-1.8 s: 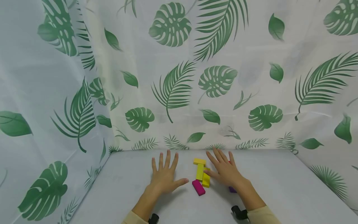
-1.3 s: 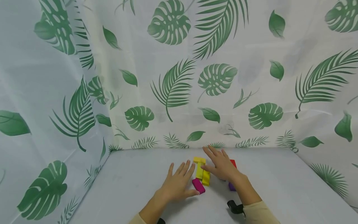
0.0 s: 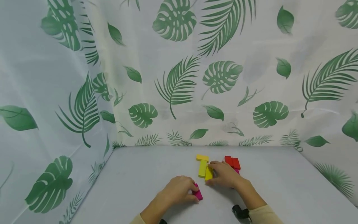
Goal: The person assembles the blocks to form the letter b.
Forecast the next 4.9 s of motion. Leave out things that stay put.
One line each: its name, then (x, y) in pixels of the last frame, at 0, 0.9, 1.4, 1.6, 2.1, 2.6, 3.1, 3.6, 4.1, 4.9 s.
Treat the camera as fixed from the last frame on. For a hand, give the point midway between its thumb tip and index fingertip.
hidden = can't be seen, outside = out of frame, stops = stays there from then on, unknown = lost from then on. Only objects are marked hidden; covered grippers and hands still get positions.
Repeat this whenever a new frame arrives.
magenta block: (197, 192) (189, 198) (190, 200) (190, 200) (190, 201) (191, 202) (190, 202) (191, 203) (192, 204) (191, 206)
bright yellow block: (209, 174) (196, 164) (192, 176) (191, 176) (191, 178) (190, 180) (190, 182) (190, 183) (190, 184) (190, 186)
left hand: (204, 197) (195, 200) (196, 202) (196, 202) (196, 203) (197, 203) (197, 203) (198, 204) (197, 205) (197, 208)
right hand: (212, 175) (200, 165) (195, 177) (194, 178) (196, 177) (195, 179) (195, 181) (194, 182) (194, 184) (194, 186)

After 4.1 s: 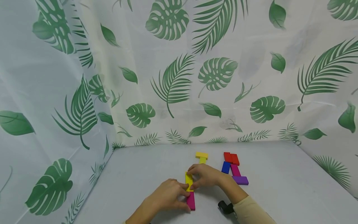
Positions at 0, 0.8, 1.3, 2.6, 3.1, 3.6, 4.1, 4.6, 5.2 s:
lemon-yellow block: (202, 161) (202, 161) (202, 161) (202, 167) (202, 168) (200, 169) (195, 165) (192, 164) (191, 164)
right hand: (193, 181) (193, 183) (195, 176) (205, 167) (205, 170) (203, 169) (199, 167) (197, 164) (197, 163)

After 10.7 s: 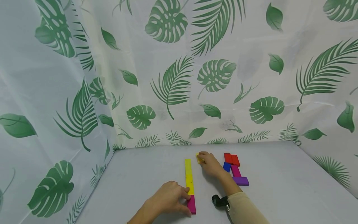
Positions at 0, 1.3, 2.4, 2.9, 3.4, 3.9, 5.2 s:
golden-yellow block: (200, 159) (195, 156) (191, 154) (190, 154) stops
right hand: (204, 159) (200, 155) (197, 154) (196, 154) (195, 154) stops

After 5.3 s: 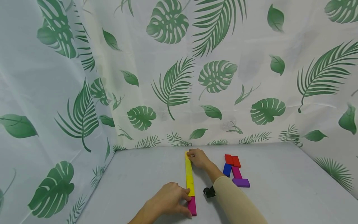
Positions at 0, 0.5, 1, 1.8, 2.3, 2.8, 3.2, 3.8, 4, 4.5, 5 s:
right hand: (194, 155) (193, 156) (193, 156) (197, 151) (199, 155) (200, 159) (204, 160) (217, 161) (220, 161) (230, 163) (235, 169)

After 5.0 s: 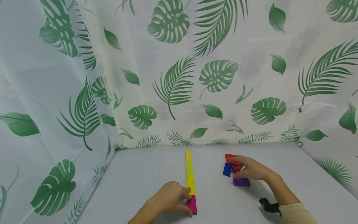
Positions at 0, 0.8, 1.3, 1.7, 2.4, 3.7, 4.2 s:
purple block: (241, 182) (240, 182) (239, 183) (238, 184) (228, 185) (211, 177) (205, 176)
right hand: (236, 168) (242, 181) (243, 183) (242, 184) (232, 186) (216, 177) (210, 176)

